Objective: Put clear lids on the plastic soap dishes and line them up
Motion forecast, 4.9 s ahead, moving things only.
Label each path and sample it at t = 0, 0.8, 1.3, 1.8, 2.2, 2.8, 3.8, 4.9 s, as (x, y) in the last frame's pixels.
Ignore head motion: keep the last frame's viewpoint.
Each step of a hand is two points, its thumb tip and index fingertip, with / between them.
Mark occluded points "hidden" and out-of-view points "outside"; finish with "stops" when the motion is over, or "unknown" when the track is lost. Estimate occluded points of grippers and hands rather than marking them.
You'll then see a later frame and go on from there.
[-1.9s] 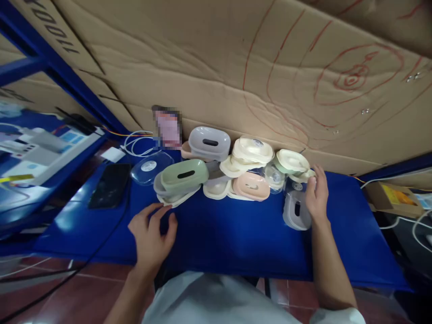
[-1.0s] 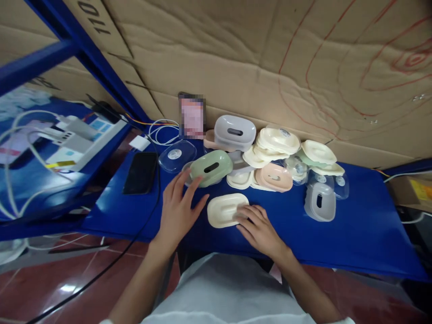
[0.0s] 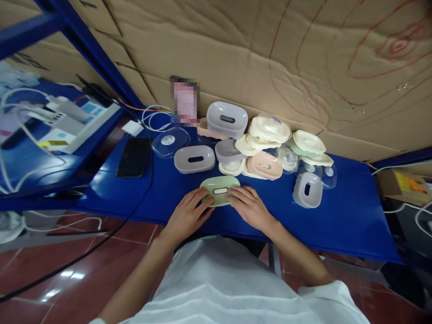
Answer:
green soap dish: (220, 190) (229, 197) (227, 194) (229, 192) (232, 191) hidden (354, 186) (354, 186)
grey soap dish: (194, 159) (194, 159) (194, 159) (194, 159) (194, 159) (197, 157) (252, 208) (237, 200)
clear lid with sticker: (171, 141) (172, 139) (166, 141) (228, 190) (232, 189) hidden (357, 184) (357, 184)
left hand: (211, 206)/(215, 200) (168, 142)/(167, 130) (169, 158)/(162, 142) (224, 209)/(229, 193) (228, 208)/(233, 185) (197, 186)/(192, 163) (244, 206)/(248, 190) (232, 214)/(239, 197)
right hand: (233, 204)/(224, 199) (235, 216)/(231, 205) (234, 215)/(230, 201) (239, 209)/(233, 192) (241, 209)/(237, 191) unknown

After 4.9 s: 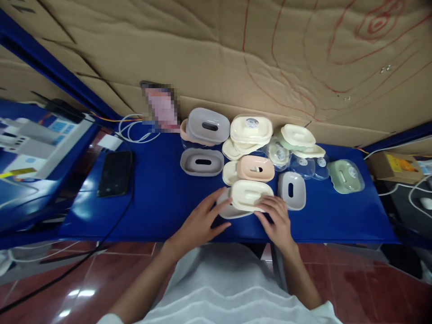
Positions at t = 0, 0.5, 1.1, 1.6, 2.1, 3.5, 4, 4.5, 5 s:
grey soap dish: (229, 206) (229, 208) (232, 202) (227, 202) (231, 202) (223, 208) (220, 208) (221, 209) (214, 212)
grey soap dish: (202, 162) (202, 162) (202, 167) (177, 173) stops
clear lid with sticker: (279, 156) (279, 156) (279, 156) (279, 156) (279, 156) (229, 200) (221, 206) (222, 206) (215, 210)
cream soap dish tray: (251, 195) (252, 207) hidden hidden hidden hidden hidden hidden hidden
left hand: (227, 220)/(232, 202) (209, 228)/(217, 221) (193, 192)/(196, 179) (170, 193)/(171, 185) (222, 217)/(227, 209) (213, 221)/(217, 209) (213, 222)/(216, 204) (216, 223)/(219, 202) (210, 227)/(209, 209)
right hand: (258, 213)/(256, 208) (247, 225)/(255, 203) (239, 219)/(233, 203) (258, 197)/(260, 178) (269, 158)/(273, 149) (260, 214)/(256, 205) (233, 224)/(223, 217) (233, 223)/(225, 213) (230, 227)/(219, 217)

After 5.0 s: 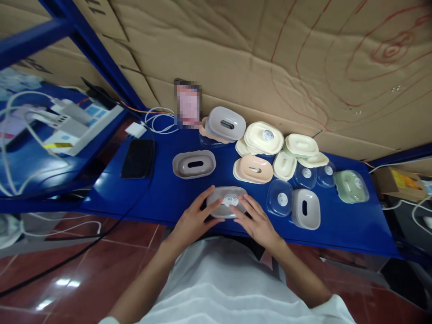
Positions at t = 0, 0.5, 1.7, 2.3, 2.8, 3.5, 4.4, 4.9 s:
grey soap dish: (227, 202) (174, 194) (179, 160) stops
grey soap dish: (194, 164) (194, 160) (212, 177) (225, 173) (253, 190) (240, 195) (239, 205) (233, 206)
pink soap dish: (254, 169) (254, 169) (262, 182) (299, 172) stops
clear lid with sticker: (228, 201) (174, 192) (179, 157) stops
clear lid with sticker: (279, 198) (279, 198) (279, 198) (279, 198) (279, 198) (279, 198) (241, 202) (234, 204)
cream soap dish tray: (237, 170) (237, 170) (237, 170) (237, 170) (252, 204) hidden hidden hidden
left hand: (219, 219)/(221, 200) (180, 209)/(163, 194) (221, 198)/(227, 185) (224, 190)/(233, 181) (245, 204)/(253, 198) (227, 208)/(237, 201) (228, 217)/(239, 188) (223, 217)/(231, 196)
right hand: (238, 220)/(230, 209) (208, 175)/(204, 172) (271, 194)/(268, 186) (288, 192)/(289, 178) (263, 206)/(259, 197) (248, 212)/(242, 200) (247, 229)/(237, 214) (239, 232)/(230, 225)

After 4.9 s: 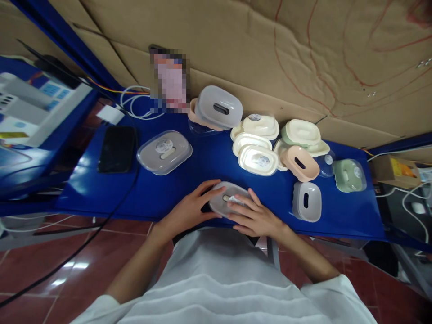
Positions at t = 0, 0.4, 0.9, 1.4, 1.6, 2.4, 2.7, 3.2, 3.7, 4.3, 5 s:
grey soap dish: (228, 200) (189, 175) (186, 172) stops
grey soap dish: (307, 201) (307, 201) (307, 201) (307, 201) (306, 195) (227, 201) (231, 203) (227, 200) (221, 200) (209, 191) (211, 172)
pink soap dish: (301, 163) (301, 163) (301, 163) (301, 163) (301, 163) (301, 163) (301, 163) (301, 163) (301, 163) (301, 163) (276, 182)
clear lid with sticker: (229, 198) (190, 171) (188, 168) stops
clear lid with sticker: (260, 161) (260, 162) (272, 176) (277, 180) (278, 182) (278, 182) (266, 194) (227, 197) (221, 200) (209, 188) (211, 170)
cream soap dish tray: (258, 161) (258, 161) (244, 180) (221, 202) (223, 199) hidden hidden hidden hidden hidden hidden
cream soap dish tray: (250, 143) (250, 143) (250, 143) (250, 143) (250, 143) (250, 143) (250, 143) (250, 143) (250, 143) (245, 169) (246, 197)
left hand: (218, 212)/(226, 190) (192, 194)/(175, 172) (231, 192)/(237, 185) (209, 218)/(213, 214) (209, 214)/(212, 211) (214, 215)/(224, 206) (219, 216)/(225, 194) (218, 216)/(220, 191) (209, 216)/(210, 197) (204, 207)/(196, 186) (232, 207)/(242, 198)
right hand: (235, 226)/(225, 219) (256, 184)/(258, 166) (269, 192)/(270, 177) (262, 190)/(257, 180) (285, 190)/(296, 178) (242, 213)/(238, 199) (269, 210)/(269, 194) (234, 217)/(221, 208) (231, 215)/(215, 213) (252, 194)/(249, 179) (278, 199)/(276, 187)

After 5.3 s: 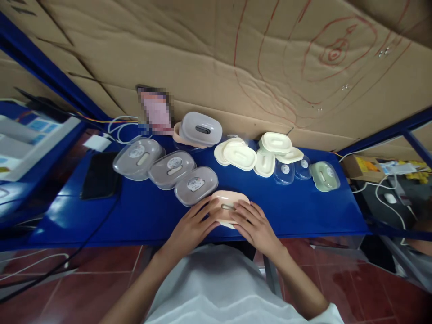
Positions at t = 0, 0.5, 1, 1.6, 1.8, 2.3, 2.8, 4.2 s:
pink soap dish: (229, 205) (225, 209) (224, 211) (226, 211) (227, 214) (226, 214) (226, 213) (142, 157)
clear lid with sticker: hidden hidden (230, 144) (230, 144) (230, 144) (261, 160) (226, 211) (140, 153)
cream soap dish tray: (240, 156) (240, 156) (250, 189) (258, 191) (260, 194) (260, 194) (260, 194) (232, 209)
left hand: (216, 221)/(223, 212) (214, 225)/(220, 215) (213, 225)/(219, 217) (215, 227)/(221, 216) (216, 229)/(221, 220) (217, 228)/(218, 211) (217, 229)/(216, 205) (216, 224)/(225, 219)
right hand: (235, 227)/(228, 215) (240, 204)/(232, 192) (259, 208)/(253, 200) (261, 200)/(252, 191) (254, 170)/(244, 163) (255, 167)/(254, 153) (237, 229)/(232, 214) (251, 162)/(245, 152)

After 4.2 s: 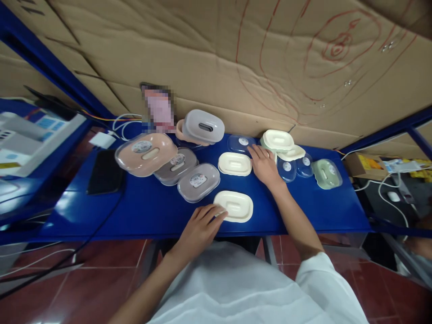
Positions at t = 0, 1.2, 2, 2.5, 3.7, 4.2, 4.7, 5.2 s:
grey soap dish: (205, 126) (240, 160) (226, 203) (229, 202) (228, 204) (228, 202) (227, 207) (238, 163)
clear lid with sticker: (242, 143) (242, 143) (242, 143) (235, 142) (228, 201) (228, 199) (228, 205) (237, 160)
cream soap dish tray: (235, 164) (235, 164) (235, 164) (235, 164) (235, 164) (235, 164) (233, 168) (252, 192)
left hand: (218, 220)/(227, 215) (216, 217)/(218, 200) (217, 218)/(217, 208) (218, 219)/(220, 209) (220, 220)/(216, 205) (219, 221)/(216, 206) (219, 225)/(218, 220) (244, 203)/(245, 185)
right hand: (253, 160)/(247, 150) (248, 181)/(243, 164) (239, 209)/(229, 200) (241, 151)/(239, 138) (244, 215)/(232, 210) (237, 216)/(229, 204) (245, 188)/(238, 175) (263, 213)/(258, 198)

